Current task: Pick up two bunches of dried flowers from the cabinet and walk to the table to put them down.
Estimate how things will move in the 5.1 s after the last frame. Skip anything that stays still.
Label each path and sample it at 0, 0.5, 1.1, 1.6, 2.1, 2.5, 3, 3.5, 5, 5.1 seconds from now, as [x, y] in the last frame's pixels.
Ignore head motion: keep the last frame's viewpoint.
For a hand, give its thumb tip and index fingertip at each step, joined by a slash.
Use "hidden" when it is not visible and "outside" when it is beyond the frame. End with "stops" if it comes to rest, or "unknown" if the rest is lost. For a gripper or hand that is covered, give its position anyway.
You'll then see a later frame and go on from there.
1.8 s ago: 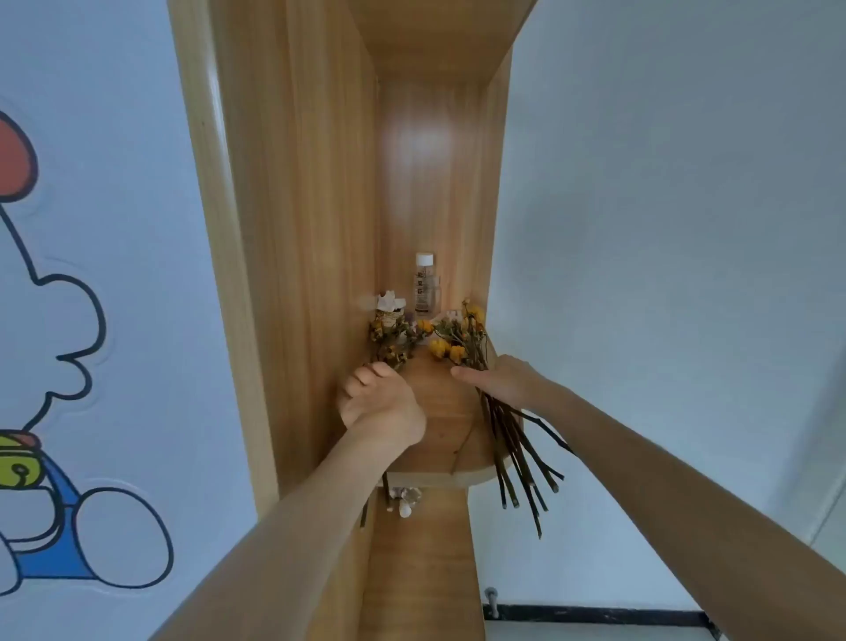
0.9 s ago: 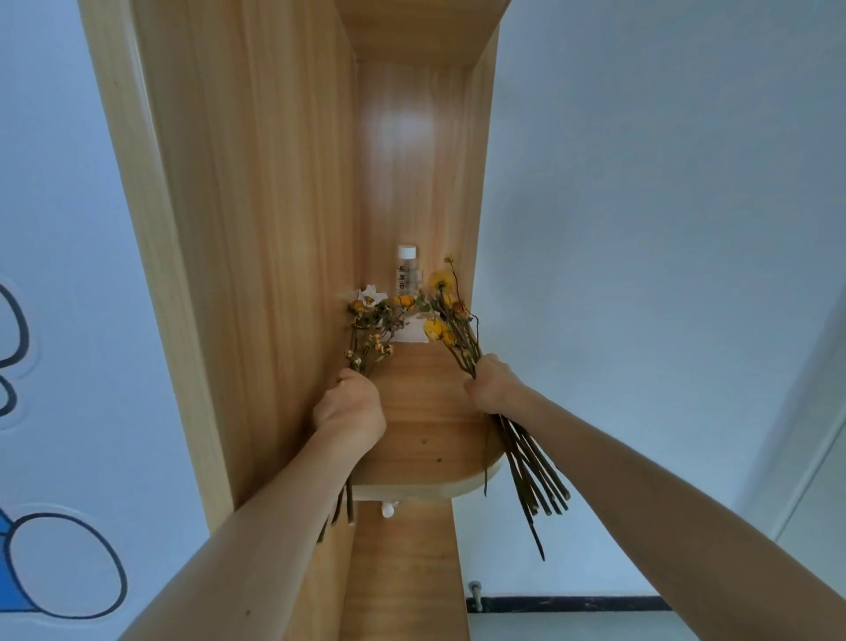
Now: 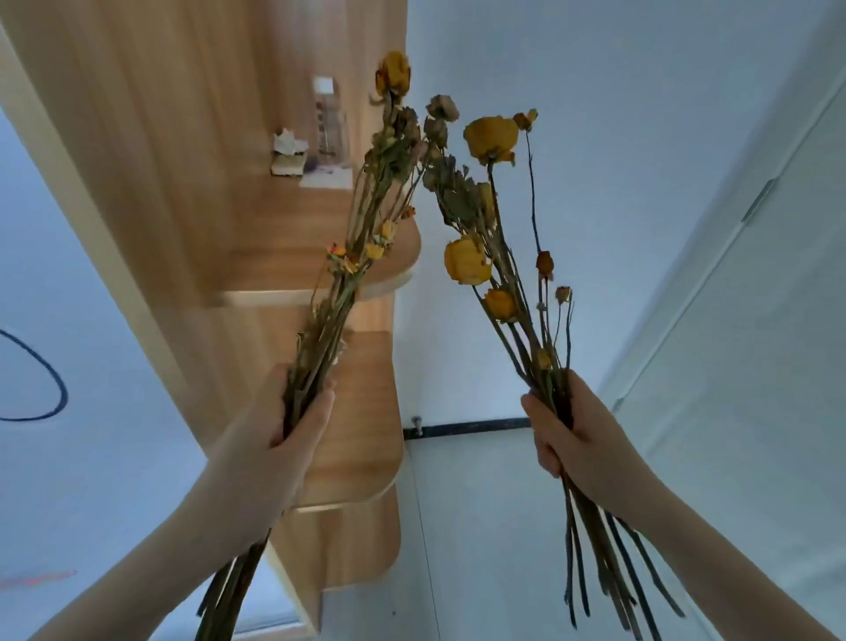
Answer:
bunch of small dried flowers: [315, 357] [310, 580] outside outside outside outside outside hidden hidden hidden
bunch of dried yellow roses: [549, 377] [538, 605] outside outside outside hidden hidden hidden hidden hidden
left hand: [331, 386]/[332, 397] outside outside outside outside outside outside unknown
right hand: [520, 397]/[531, 408] outside outside outside outside unknown

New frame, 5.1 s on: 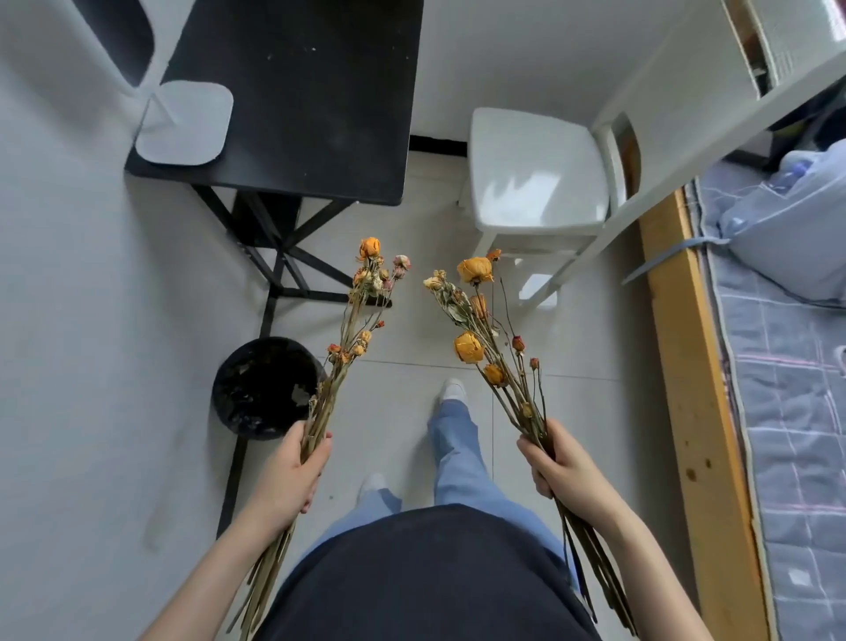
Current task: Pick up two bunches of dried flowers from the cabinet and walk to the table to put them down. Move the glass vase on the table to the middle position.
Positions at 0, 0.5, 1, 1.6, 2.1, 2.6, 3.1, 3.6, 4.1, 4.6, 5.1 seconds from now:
bunch of small dried flowers: [320, 412] [424, 243] [414, 126] [342, 50] [311, 11] outside outside outside hidden hidden hidden
bunch of dried yellow roses: [531, 423] [600, 253] [562, 143] [474, 8] outside outside outside outside hidden hidden hidden
left hand: [330, 438]/[330, 440] [436, 265]/[435, 268] [425, 143]/[425, 147] [359, 66]/[361, 74] [331, 19]/[334, 20] outside outside outside outside outside outside
right hand: [520, 440]/[528, 447] [591, 263]/[597, 271] [555, 151]/[562, 159] [470, 23]/[477, 19] outside outside outside outside outside outside outside

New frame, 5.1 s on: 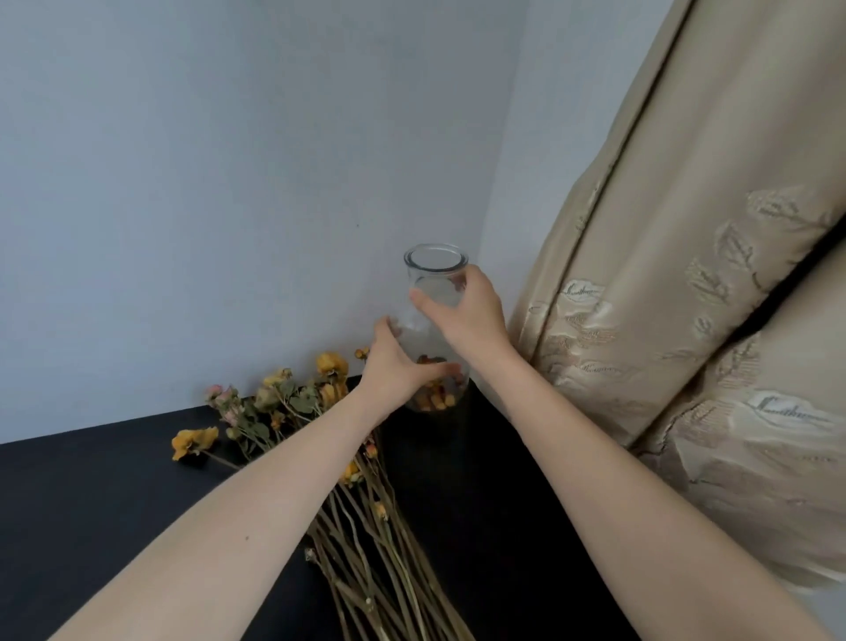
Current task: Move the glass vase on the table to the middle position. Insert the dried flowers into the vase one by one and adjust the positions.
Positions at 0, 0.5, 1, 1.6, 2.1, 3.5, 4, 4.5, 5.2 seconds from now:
clear glass vase: [435, 333] [209, 358] outside outside outside outside stops
tall dried yellow rose: hidden hidden hidden hidden hidden hidden hidden [388, 479] [399, 414]
dried sprig with small orange blooms: hidden hidden hidden hidden hidden [327, 570] [319, 581] [296, 584] [306, 574]
left hand: [461, 363]/[396, 316] [263, 433]/[169, 316] outside outside outside [316, 525]/[316, 553] [297, 513]/[304, 512] [286, 530]/[289, 564] [283, 485]/[297, 496]
right hand: [412, 288]/[441, 274] [102, 271]/[215, 221] outside outside outside [357, 503]/[372, 495] [344, 482]/[362, 473] [359, 470]/[375, 462] [373, 371]/[368, 377]

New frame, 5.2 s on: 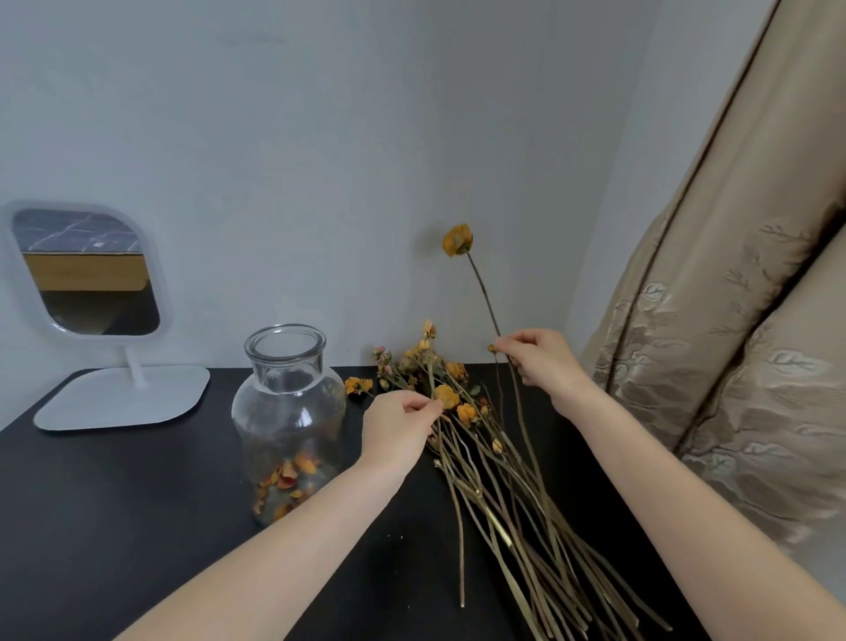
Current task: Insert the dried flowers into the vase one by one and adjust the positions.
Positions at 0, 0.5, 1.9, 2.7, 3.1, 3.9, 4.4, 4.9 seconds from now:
tall dried yellow rose: [512, 370] [444, 191] [299, 308] stops
dried sprig with small orange blooms: [444, 456] [315, 220] [281, 361] [279, 375] stops
dried yellow rose with crooked stem: hidden hidden hidden hidden hidden [496, 464] [507, 451] [532, 440]
left hand: [438, 394]/[444, 405] [294, 161]/[306, 169] [282, 312]/[277, 311] [450, 470]/[446, 481] [446, 451]/[434, 474] [442, 453]/[432, 465] [446, 450]/[438, 468] [463, 415]/[464, 430]
right hand: [496, 338]/[491, 344] [436, 146]/[435, 148] [292, 291]/[296, 302] [462, 375]/[458, 376] [488, 443]/[495, 439] [478, 435]/[484, 441] [481, 416]/[481, 422] [508, 384]/[503, 393]

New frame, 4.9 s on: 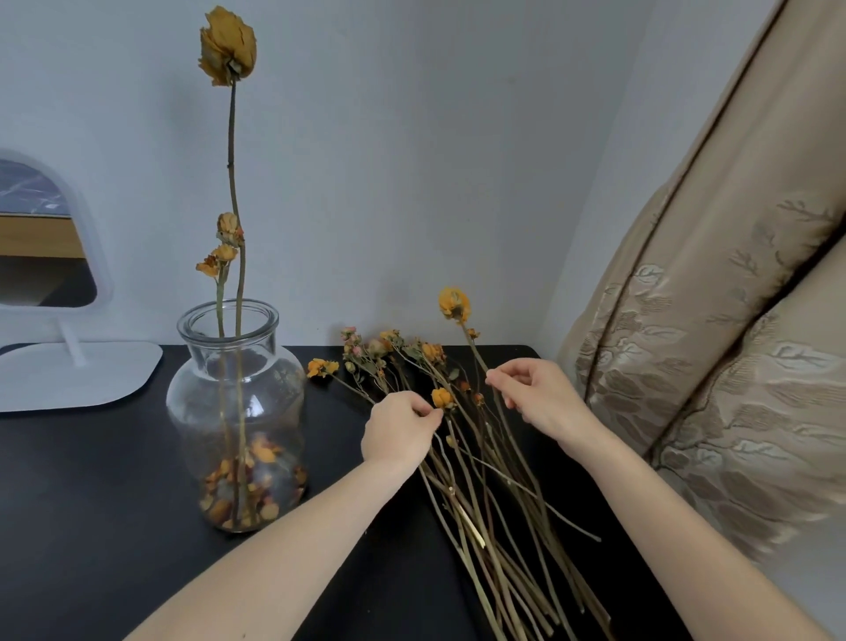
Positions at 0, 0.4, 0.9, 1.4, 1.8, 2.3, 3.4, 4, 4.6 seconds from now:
dried yellow rose with crooked stem: [509, 430] [520, 431] [521, 420] [480, 360] [362, 149] [348, 101] [258, 318] stops
thin dried stem with small yellow bud: hidden [466, 503] [466, 489] [395, 440] [146, 157] [201, 293] [238, 366] stops
left hand: [437, 401]/[438, 418] [486, 459]/[478, 476] [472, 461]/[463, 469] [407, 381]/[410, 398] [122, 104]/[124, 110] [181, 234]/[189, 241] [225, 387]/[205, 419] [432, 459]/[414, 463] [419, 450]/[411, 472]
right hand: [486, 369]/[481, 379] [495, 362]/[490, 375] [498, 346]/[492, 359] [475, 267]/[466, 289] [393, 63]/[371, 72] [385, 41]/[367, 58] [265, 286]/[282, 283] [475, 404]/[471, 399] [464, 424]/[472, 417]

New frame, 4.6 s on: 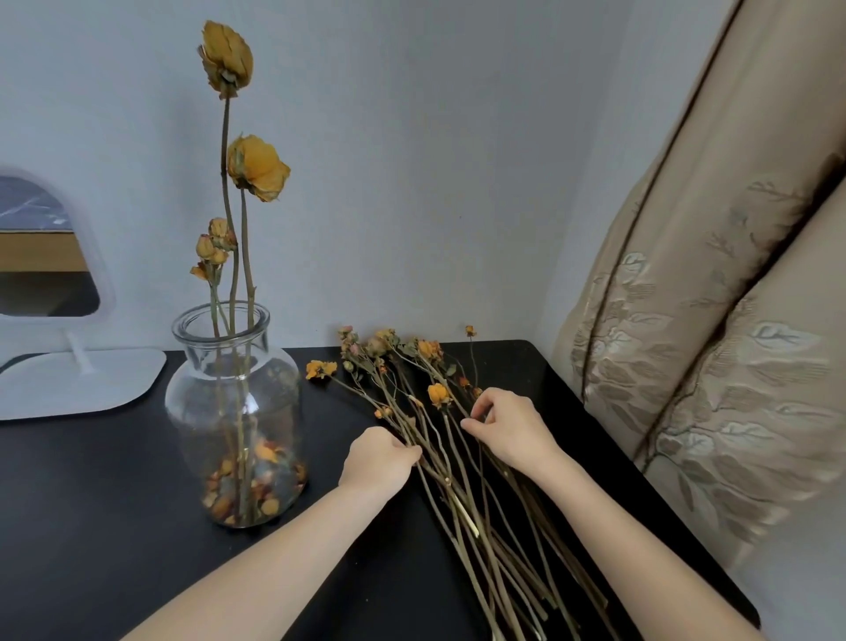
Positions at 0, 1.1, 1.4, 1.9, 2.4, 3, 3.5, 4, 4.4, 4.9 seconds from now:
long dried stem with pale green bloom: [423, 476] [404, 473] [390, 472] [382, 485] [374, 481] [369, 494] [374, 495] [372, 427] [223, 141] outside
dried stem with pink buds: hidden hidden hidden hidden hidden [443, 434] [462, 439] [462, 395] [422, 186] [362, 107]
left hand: [416, 444]/[408, 466] [401, 432]/[399, 454] [386, 433]/[393, 456] [374, 448]/[386, 470] [364, 441]/[373, 458] [361, 448]/[363, 467] [366, 439]/[365, 463] [372, 387]/[372, 411] [222, 183]/[251, 212] outside
right hand: [459, 417]/[468, 411] [439, 406]/[440, 419] [436, 422]/[437, 434] [447, 410]/[447, 432] [451, 403]/[451, 422] [407, 420]/[431, 429] [433, 376]/[427, 395] [438, 316]/[426, 330] [423, 140]/[407, 152] [365, 87]/[345, 98]

